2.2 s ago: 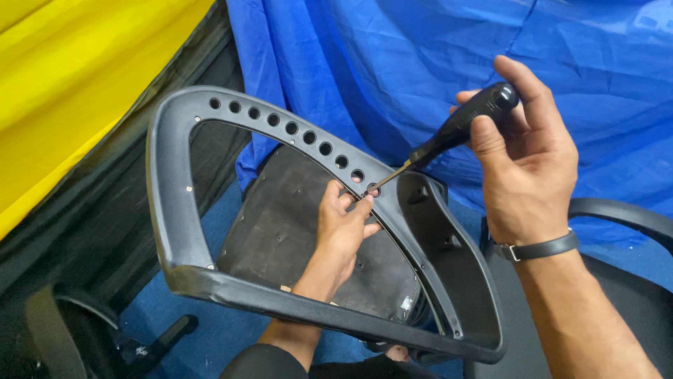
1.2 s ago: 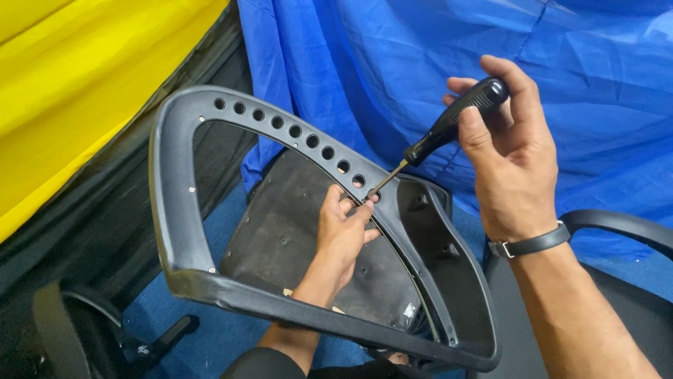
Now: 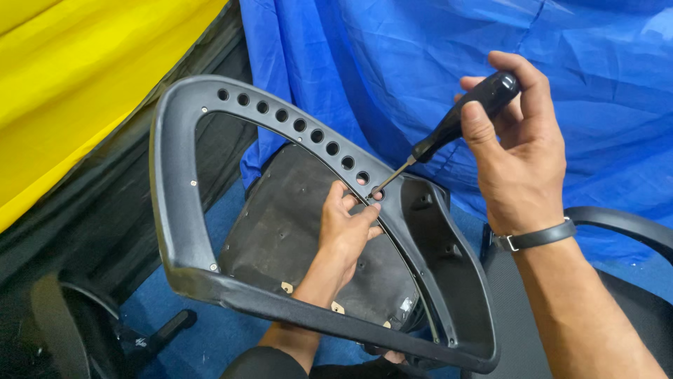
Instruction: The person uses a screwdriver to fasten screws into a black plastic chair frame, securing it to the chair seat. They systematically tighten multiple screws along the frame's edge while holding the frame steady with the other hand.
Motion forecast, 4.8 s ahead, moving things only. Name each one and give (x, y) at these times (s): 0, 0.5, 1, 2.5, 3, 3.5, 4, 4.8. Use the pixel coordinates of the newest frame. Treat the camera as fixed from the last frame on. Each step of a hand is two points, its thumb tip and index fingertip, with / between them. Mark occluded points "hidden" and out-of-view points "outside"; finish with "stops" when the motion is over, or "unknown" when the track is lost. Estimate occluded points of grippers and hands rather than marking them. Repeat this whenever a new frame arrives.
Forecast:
black-handled screwdriver: (452, 125) (452, 127) (456, 126) (492, 117) (394, 178) (388, 186) (416, 215) (400, 232)
black plastic chair backrest frame: (323, 149) (321, 147) (322, 148) (321, 150) (326, 147) (327, 153) (279, 180) (237, 170)
left hand: (377, 206)/(366, 185) (377, 204)/(365, 185) (373, 203)/(365, 186) (370, 202)/(367, 187) (373, 202)/(371, 182) (374, 213)/(369, 186) (313, 219)/(306, 201) (283, 211)/(277, 199)
right hand: (462, 107)/(496, 54) (457, 107)/(494, 57) (477, 116)/(512, 58) (532, 77)/(564, 37) (373, 192)/(395, 189) (374, 200)/(390, 198) (391, 180)/(387, 184) (391, 205)/(394, 204)

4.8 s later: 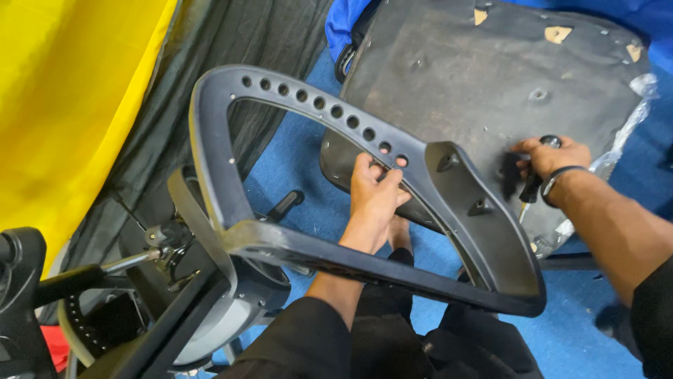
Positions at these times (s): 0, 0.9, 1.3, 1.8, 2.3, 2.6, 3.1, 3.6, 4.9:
black-handled screwdriver: (534, 181) (527, 173) outside outside outside outside outside outside outside
black plastic chair backrest frame: (341, 123) (374, 117) (449, 95) (511, 81) (545, 131) (553, 145) (540, 149) (549, 166) (586, 167)
left hand: (399, 171)/(389, 155) (414, 161)/(405, 141) (489, 143)/(482, 115) (517, 101)/(524, 86) (565, 157)/(579, 160) (577, 172)/(574, 163) (551, 163)/(533, 151) (534, 161)/(519, 155) (582, 168)/(556, 152)
right hand: (525, 145)/(529, 144) (493, 137)/(490, 141) (596, 158)/(598, 137) outside outside (644, 173)/(660, 147) (639, 187)/(645, 171) outside unknown

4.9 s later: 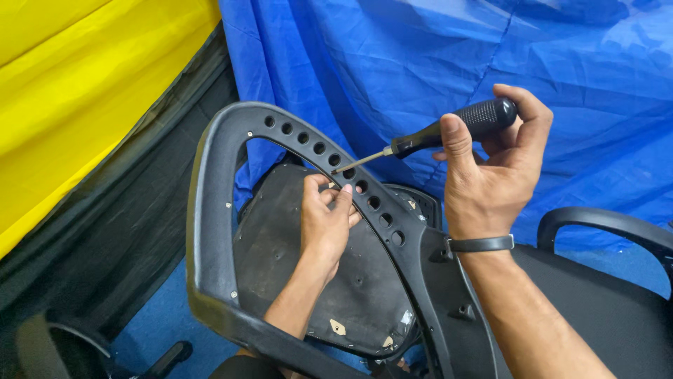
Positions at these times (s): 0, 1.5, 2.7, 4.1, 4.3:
left hand: (348, 186)/(338, 181) (349, 192)/(332, 172) (346, 193)/(333, 177) (346, 193)/(348, 189) (345, 193)/(348, 190)
right hand: (444, 117)/(495, 96) (447, 117)/(481, 83) (448, 128)/(474, 83) (435, 129)/(478, 83) (442, 131)/(476, 82)

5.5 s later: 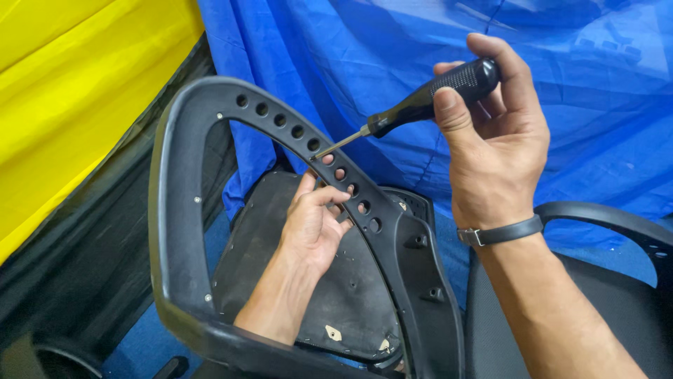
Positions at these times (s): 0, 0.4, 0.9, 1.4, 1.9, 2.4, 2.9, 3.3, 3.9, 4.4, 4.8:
black-handled screwdriver: (410, 109) (391, 127) (401, 129) (402, 134) (403, 139) (401, 140) (399, 137) (402, 136) (395, 140) stops
black plastic chair backrest frame: (330, 178) (333, 190) stops
left hand: (343, 196)/(331, 157) (345, 213)/(334, 172) (351, 214)/(341, 173) (353, 212)/(341, 172) (352, 213)/(341, 173) (351, 213)/(339, 174) (349, 196)/(340, 174) (354, 193)/(344, 174) (351, 195)/(340, 177) stops
right hand: (433, 96)/(474, 40) (404, 120)/(441, 61) (417, 125)/(456, 62) (415, 137)/(451, 73) (419, 136)/(448, 83) (418, 135)/(447, 84) (418, 135)/(454, 77) (416, 131)/(452, 79) (407, 138)/(438, 89) stops

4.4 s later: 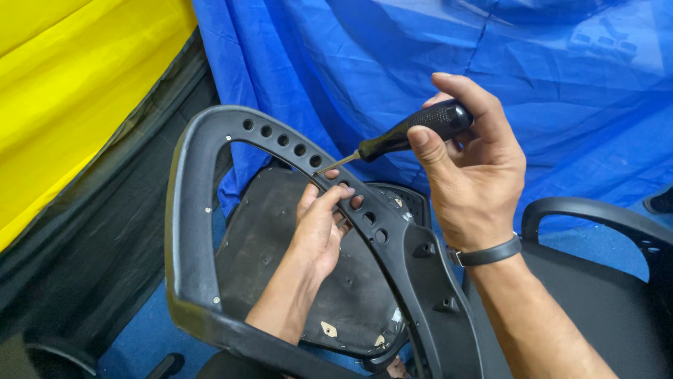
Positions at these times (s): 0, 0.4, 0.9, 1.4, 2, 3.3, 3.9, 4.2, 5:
right hand: (411, 133)/(443, 80) (410, 131)/(445, 80) (411, 134)/(447, 79) (415, 142)/(440, 88) (409, 137)/(433, 90) (411, 134)/(438, 74) (413, 132)/(433, 77) (407, 124)/(431, 80) (420, 129)/(448, 77)

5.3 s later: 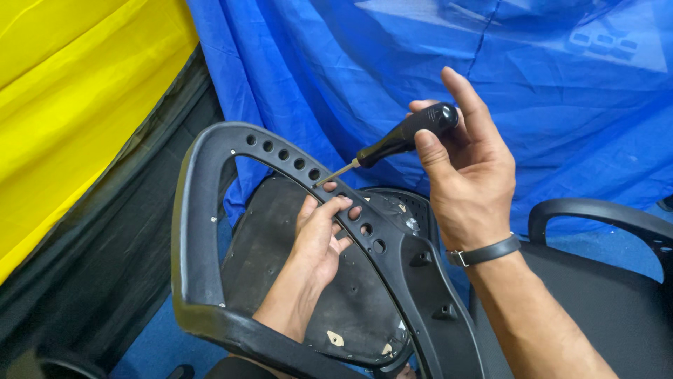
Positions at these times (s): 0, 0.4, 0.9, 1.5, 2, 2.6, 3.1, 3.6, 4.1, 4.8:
black-handled screwdriver: (391, 143) (392, 148) (386, 152) (383, 156) (385, 157) (380, 158) (387, 155) (389, 148) (391, 148) (383, 143)
right hand: (414, 134)/(449, 73) (408, 137)/(434, 88) (406, 144)/(428, 91) (400, 145)/(421, 101) (398, 145)/(421, 103) (392, 151)/(420, 104) (408, 144)/(426, 95) (405, 138)/(422, 81) (406, 138)/(425, 83) (391, 136)/(411, 83)

